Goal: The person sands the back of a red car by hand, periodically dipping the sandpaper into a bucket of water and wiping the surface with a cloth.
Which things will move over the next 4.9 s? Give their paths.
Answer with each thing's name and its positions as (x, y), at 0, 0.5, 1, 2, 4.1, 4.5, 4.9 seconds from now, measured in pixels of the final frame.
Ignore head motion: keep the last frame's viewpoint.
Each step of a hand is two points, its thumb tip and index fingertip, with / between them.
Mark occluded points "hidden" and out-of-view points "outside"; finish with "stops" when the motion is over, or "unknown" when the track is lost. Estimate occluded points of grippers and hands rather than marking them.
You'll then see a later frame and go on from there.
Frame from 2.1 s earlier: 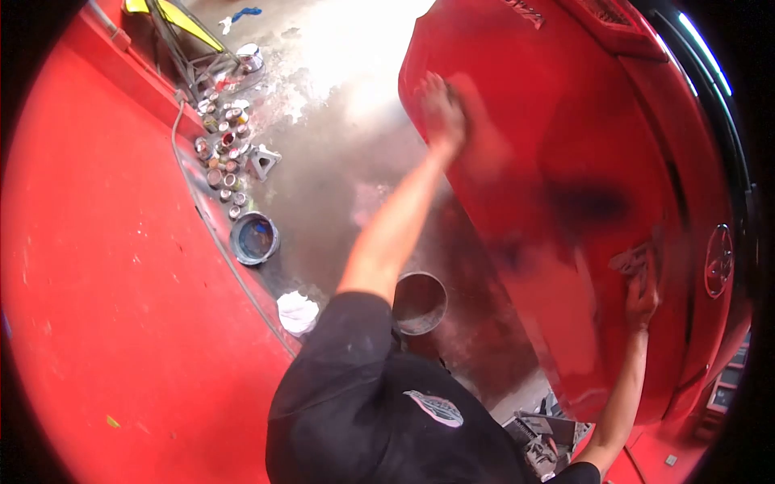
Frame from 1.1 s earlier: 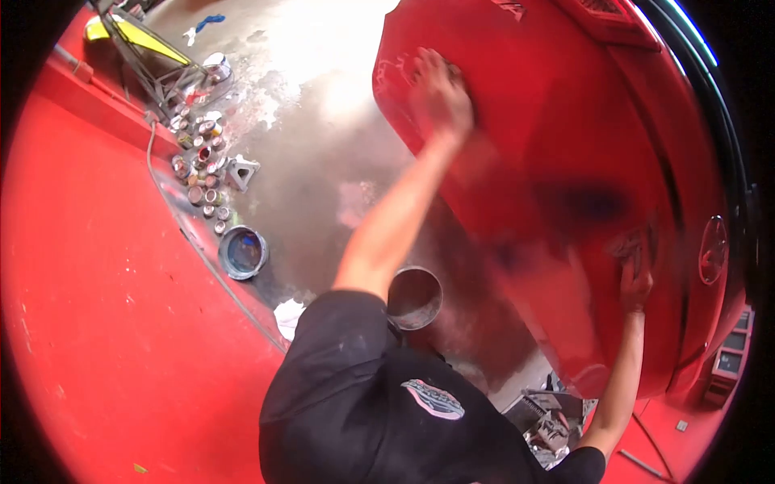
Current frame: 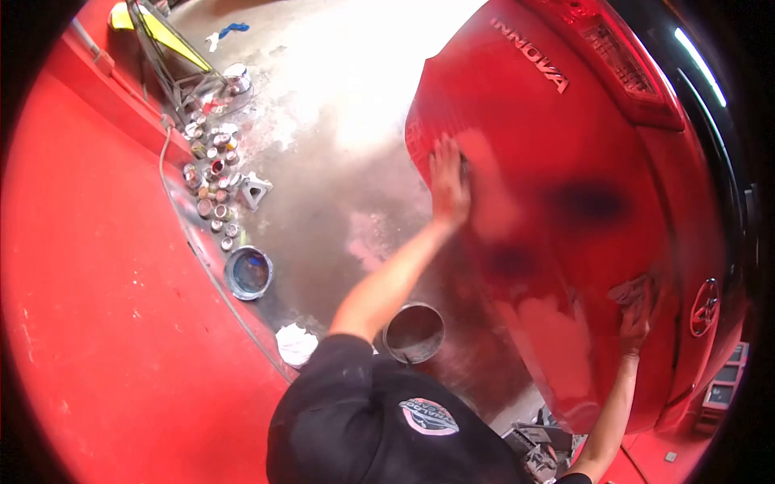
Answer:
folded sandpaper with yellow backing: (459, 169) (493, 207) (530, 264) (664, 335) (579, 431) (566, 430) (564, 431)
grey wiping cloth: (632, 293) (632, 294) (638, 295) hidden (653, 317) (648, 319) (644, 316)
left hand: (467, 161)/(450, 134) (502, 185)/(485, 155) (541, 260)/(535, 229) (671, 310)/(672, 312) (628, 317)/(643, 328) (629, 319)/(644, 326) (629, 315)/(645, 321)
right hand: (637, 303)/(649, 279) (634, 299)/(644, 279) (634, 301)/(646, 284) (651, 363)/(669, 338) (577, 424)/(583, 430) (569, 428)/(566, 438) (556, 422)/(567, 427)

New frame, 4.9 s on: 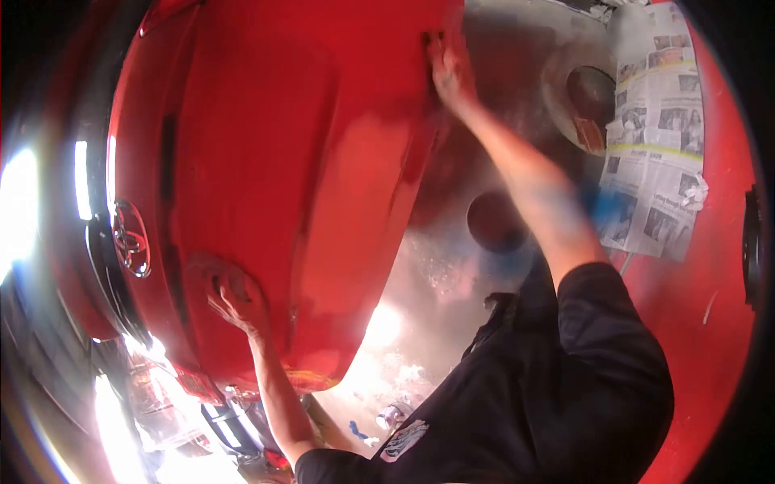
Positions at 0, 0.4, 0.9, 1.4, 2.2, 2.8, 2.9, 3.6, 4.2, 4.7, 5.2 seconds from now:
folded sandpaper with yellow backing: (436, 51) (381, 119) (352, 161) (339, 224) (364, 243) (349, 266) (334, 336) (338, 188) (361, 311) (354, 340) (360, 302)
grey wiping cloth: (223, 278) (218, 288) (227, 338) (235, 350) stops
left hand: (242, 275)/(222, 271) (243, 284)/(224, 281) (246, 344)/(232, 339) (252, 357)/(239, 352) (255, 355)/(240, 351) stops
right hand: (436, 80)/(424, 58) (397, 129)/(371, 116) (355, 186)/(339, 169) (350, 233)/(337, 230) (374, 258)/(354, 257) (362, 269)/(347, 264) (349, 307)/(335, 297) (351, 202)/(323, 209) (356, 313)/(364, 294) (348, 338)/(360, 331) (358, 309)/(367, 289)

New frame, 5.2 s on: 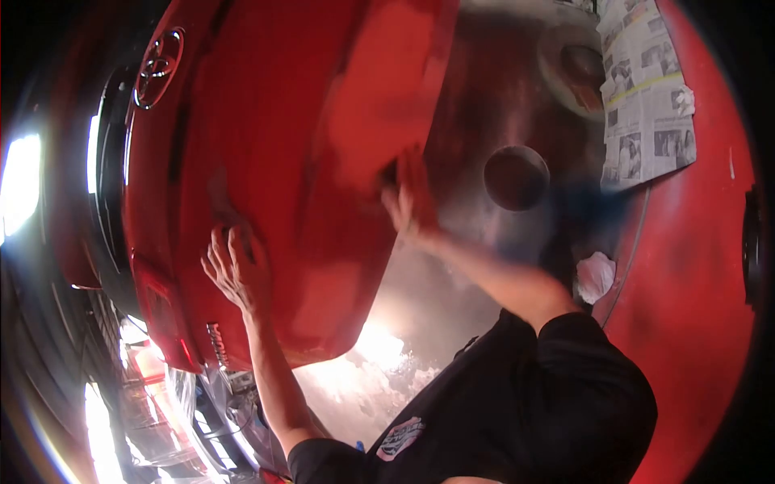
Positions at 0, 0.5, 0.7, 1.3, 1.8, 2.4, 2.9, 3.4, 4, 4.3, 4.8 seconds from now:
folded sandpaper with yellow backing: (394, 175) (418, 87) (421, 79) (419, 104) (417, 87) (407, 94) (399, 132) (457, 155) (511, 139) (535, 166) (526, 170)
grey wiping cloth: (230, 223) (231, 221) (231, 218) (230, 218) (231, 218) (228, 219) (227, 220) (312, 112) (510, 139) (539, 182) (540, 185)
left hand: (250, 238)/(234, 225) (247, 237)/(233, 224) (247, 237)/(233, 222) (246, 237)/(233, 221) (247, 237)/(232, 219) (250, 239)/(233, 224) (253, 232)/(237, 225) (339, 143)/(333, 122) (518, 138)/(509, 133) (521, 167)/(519, 167) (536, 185)/(532, 184)
right hand: (390, 190)/(403, 153) (412, 94)/(434, 64) (411, 86)/(436, 58) (412, 96)/(427, 65) (414, 89)/(435, 57) (403, 98)/(423, 75) (390, 145)/(407, 111) (463, 159)/(458, 145) (520, 138)/(512, 155) (536, 178)/(531, 178) (539, 187)/(536, 183)

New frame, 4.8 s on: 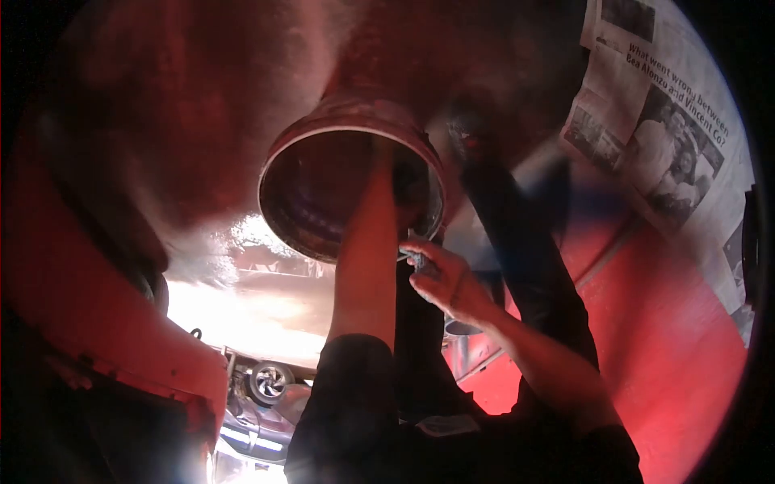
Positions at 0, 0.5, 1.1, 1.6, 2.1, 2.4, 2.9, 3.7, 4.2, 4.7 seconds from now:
folded sandpaper with yellow backing: (370, 194) (350, 181) (353, 211) (377, 230) (387, 412) hidden hidden hidden hidden hidden
grey wiping cloth: (420, 257) (423, 248) (412, 255) (397, 290) (443, 458) outside hidden hidden hidden hidden
left hand: (395, 114)/(384, 108) (323, 195)/(317, 174) (321, 223)/(318, 201) (372, 284)/(365, 265) unknown
right hand: (419, 277)/(408, 243) (414, 252)/(414, 209) (388, 242)/(401, 195) (379, 254)/(364, 248) (404, 457)/(379, 423) unknown

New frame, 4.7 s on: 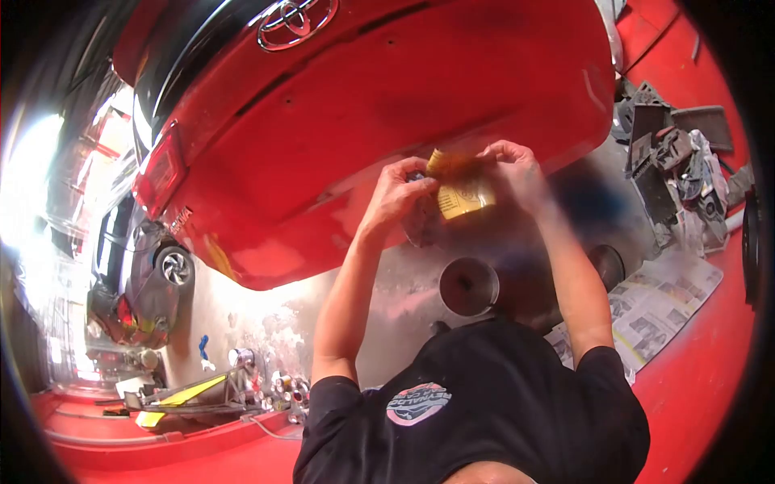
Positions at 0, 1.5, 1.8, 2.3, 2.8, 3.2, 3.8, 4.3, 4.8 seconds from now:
folded sandpaper with yellow backing: (461, 188) (431, 30) (449, 31) (440, 27) (413, 37) (394, 49) (425, 33) (354, 59) (353, 60)
grey wiping cloth: (420, 218) (296, 179) (299, 176) (301, 176) (297, 178) (295, 180) (295, 183) (291, 184) (286, 187)
left hand: (436, 186)/(438, 177) (259, 138)/(257, 132) (267, 137)/(265, 130) (266, 135)/(265, 129) (264, 138)/(263, 135) (264, 142)/(263, 139) (265, 148)/(264, 144) stops
right hand: (487, 166)/(480, 157) (425, 45)/(416, 30) (437, 38)/(434, 34) (429, 44)/(430, 46) (396, 55)/(378, 41) (375, 59)/(356, 42) (408, 42)/(389, 25) (343, 80)/(344, 69) (347, 89)/(336, 66)

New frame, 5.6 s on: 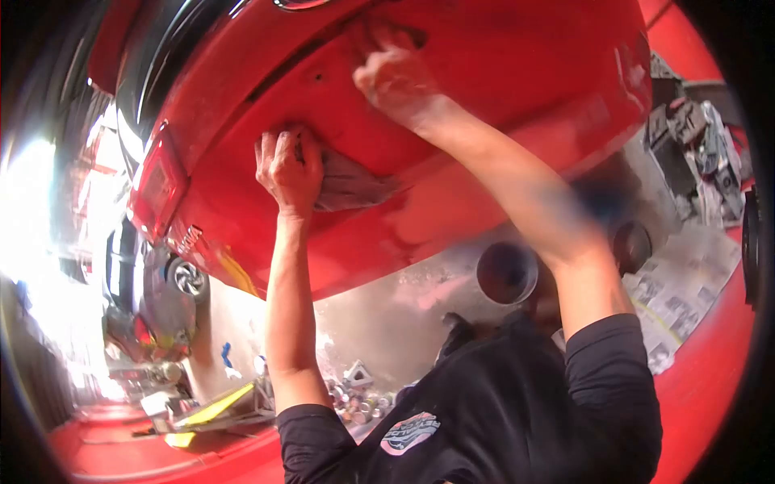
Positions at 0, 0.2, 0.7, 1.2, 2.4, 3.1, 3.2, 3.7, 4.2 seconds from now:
folded sandpaper with yellow backing: (394, 39) (413, 22) (415, 30) (391, 39) (429, 35) outside outside outside outside
grey wiping cloth: (346, 183) (337, 188) (335, 190) (333, 188) (325, 191) (341, 166) (344, 160) stops
left hand: (301, 135)/(301, 130) (296, 143)/(296, 137) (300, 146)/(299, 140) (302, 145)/(303, 137) (291, 146)/(289, 142) (304, 113)/(303, 102) (308, 105)/(307, 93) (302, 107)/(299, 97) (303, 104)/(300, 94)
right hand: (364, 81)/(368, 77) (392, 52)/(403, 59) (376, 51)/(380, 58) (368, 73)/(378, 80) (425, 38)/(426, 37) outside (545, 13)/(539, 5) (556, 1)/(558, 1) outside

